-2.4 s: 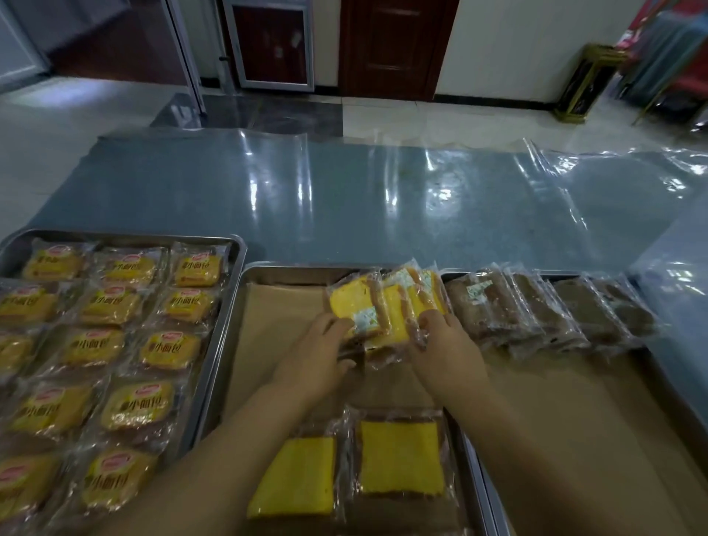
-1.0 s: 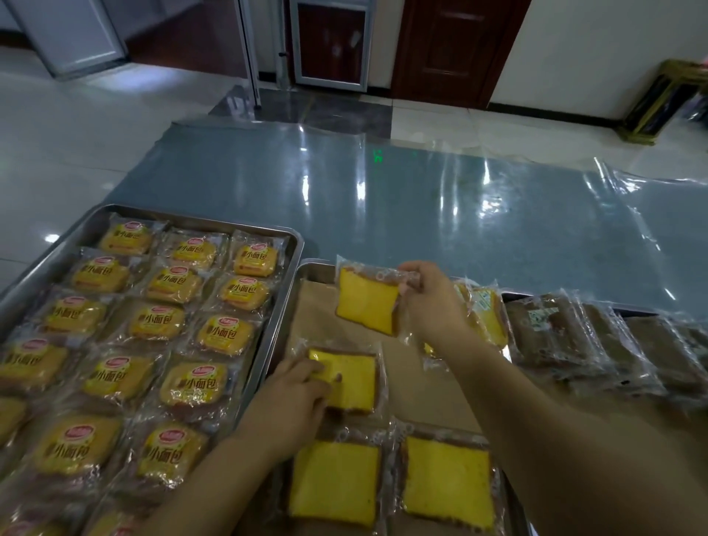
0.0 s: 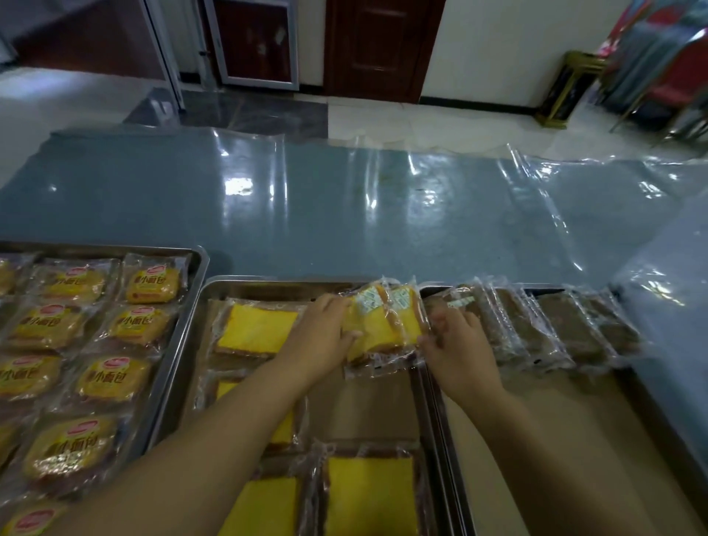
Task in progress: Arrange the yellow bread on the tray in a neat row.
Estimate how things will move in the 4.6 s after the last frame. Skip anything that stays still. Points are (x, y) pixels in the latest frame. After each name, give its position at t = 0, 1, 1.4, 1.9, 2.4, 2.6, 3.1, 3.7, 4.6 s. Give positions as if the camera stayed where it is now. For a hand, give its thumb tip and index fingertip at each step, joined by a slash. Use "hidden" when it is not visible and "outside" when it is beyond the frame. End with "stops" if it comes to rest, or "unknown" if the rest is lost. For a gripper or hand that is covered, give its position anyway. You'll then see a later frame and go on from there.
wrapped yellow bread slice: (260, 409) (260, 409) (260, 409) (260, 409) (260, 409) (260, 409) (243, 424) (244, 414) (251, 402)
wrapped yellow bread slice: (372, 320) (368, 350) (351, 392) (346, 395) (346, 395) (346, 395) (351, 391) (356, 396) (358, 397)
wrapped yellow bread slice: (405, 313) (388, 308) (382, 302) (352, 302) (352, 317) stops
wrapped yellow bread slice: (261, 511) (261, 511) (261, 511) (261, 511) (261, 511) (261, 511) (261, 511) (261, 511) (239, 528)
wrapped yellow bread slice: (371, 497) (371, 497) (371, 497) (371, 497) (371, 497) (371, 497) (371, 497) (371, 497) (365, 516)
left hand: (358, 328)/(351, 294) (332, 349)/(332, 329) (307, 381)/(328, 375) (270, 366)/(281, 358) (279, 367)/(275, 330) (282, 365)/(277, 329) (256, 449)/(255, 413) (256, 453)/(257, 417) outside
right hand: (420, 337)/(428, 320) (427, 313)/(415, 299) (428, 286)/(408, 283) (386, 305)/(371, 307) (329, 371)/(341, 326) (332, 371)/(342, 325) (340, 417)/(334, 390) (351, 440)/(350, 405) outside/(359, 516)

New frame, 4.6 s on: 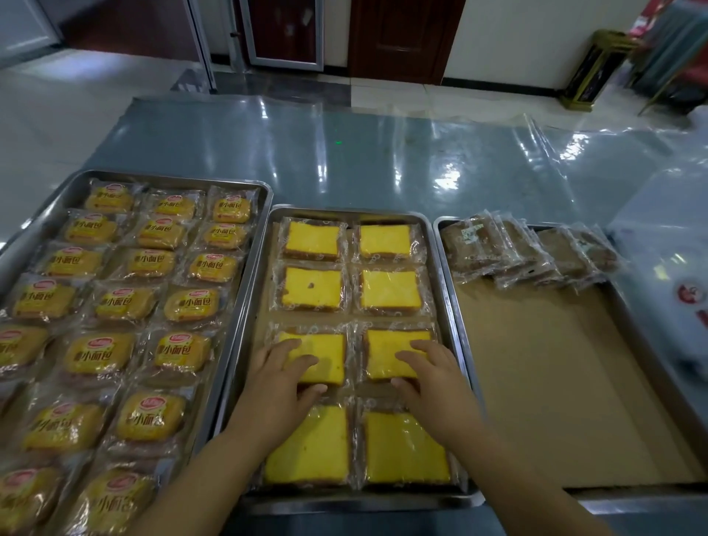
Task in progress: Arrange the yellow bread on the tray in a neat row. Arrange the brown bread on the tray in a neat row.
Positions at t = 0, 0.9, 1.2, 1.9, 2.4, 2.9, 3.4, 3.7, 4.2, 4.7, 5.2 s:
wrapped brown bread slice: (470, 244) (470, 244) (470, 244) (462, 241) (466, 245) (483, 344) (486, 380) (479, 392) (480, 439) (468, 450) (468, 450)
wrapped brown bread slice: hidden hidden hidden (506, 237) (495, 252) (567, 312) (559, 383) (555, 394) (556, 435) (562, 451) (562, 451)
wrapped brown bread slice: hidden hidden hidden hidden hidden hidden hidden hidden hidden (552, 248) (532, 248)
left hand: (324, 383)/(318, 354) (381, 409)/(380, 382) (456, 373)/(458, 357) (498, 270)/(489, 239) (494, 254)/(503, 239) (497, 309)/(500, 293) (536, 385)/(528, 347) (551, 413)/(539, 377) (565, 448)/(553, 434) (532, 299)/(522, 281) (503, 269)/(500, 261)
right hand: (394, 376)/(394, 349) (454, 396)/(448, 381) (530, 362)/(520, 350) (518, 248)/(517, 248) (528, 255)/(527, 258) (640, 292)/(636, 287) (639, 378)/(625, 358) (621, 408)/(604, 381) (642, 442)/(627, 409) (568, 284)/(565, 271) (541, 270)/(534, 271)

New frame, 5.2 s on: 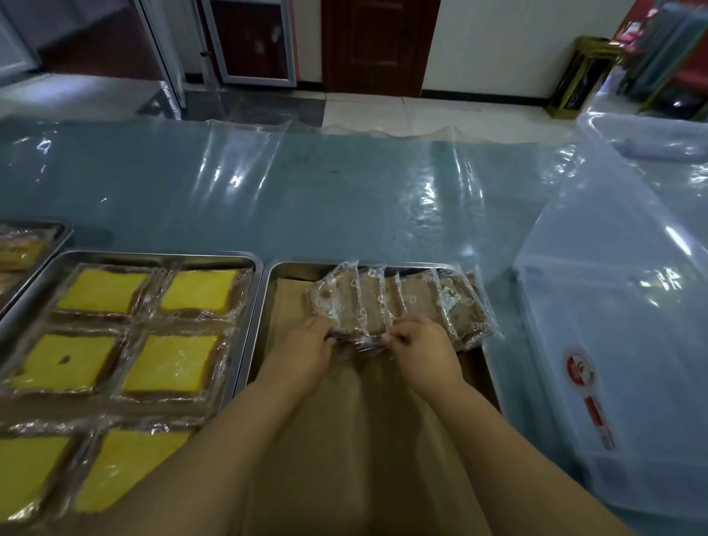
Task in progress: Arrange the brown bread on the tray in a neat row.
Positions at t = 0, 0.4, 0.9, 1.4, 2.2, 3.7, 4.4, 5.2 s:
wrapped brown bread slice: (337, 303) (306, 352) (330, 447) (331, 452) (321, 480) stops
wrapped brown bread slice: (372, 304) (371, 331) (448, 446) (438, 460) (439, 482) stops
wrapped brown bread slice: hidden hidden (369, 329) (369, 329) (368, 316) (325, 372) stops
wrapped brown bread slice: (418, 298) (418, 298) (418, 298) (418, 298) (419, 305) (328, 306) stops
wrapped brown bread slice: (458, 306) (458, 306) (458, 306) (458, 306) (458, 306) (458, 306) (419, 329) (430, 388)
left hand: (332, 333)/(336, 320) (273, 360)/(284, 334) (271, 444)/(274, 411) (323, 487)/(336, 458) (359, 356)/(362, 338) (319, 355)/(324, 327) (338, 353)/(326, 324) (412, 418)/(403, 381)
right hand: (385, 333)/(384, 332) (413, 338)/(400, 344) (501, 411)/(480, 377) (439, 488)/(425, 450) (439, 338)/(446, 322) (373, 283)/(369, 258) (438, 348)/(451, 330) (460, 337)/(477, 324)

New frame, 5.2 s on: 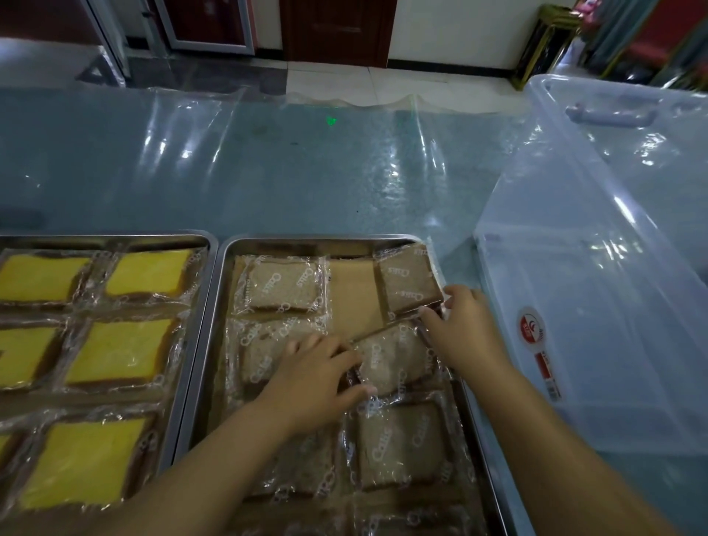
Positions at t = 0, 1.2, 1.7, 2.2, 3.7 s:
wrapped brown bread slice: (415, 523) (415, 523) (415, 523) (415, 523) (401, 507)
wrapped brown bread slice: (277, 351) (277, 351) (277, 351) (279, 349) (277, 380)
wrapped brown bread slice: (393, 356) (386, 350) (386, 350) (385, 344) (391, 371)
wrapped brown bread slice: (407, 277) (374, 279) stops
left hand: (374, 386)/(366, 351) (309, 307)/(298, 285) (304, 308)/(300, 287) (312, 361)/(305, 332) outside
right hand: (421, 305)/(437, 291) (358, 288)/(355, 277) (368, 298)/(371, 273) (380, 350)/(376, 335) outside/(403, 522)

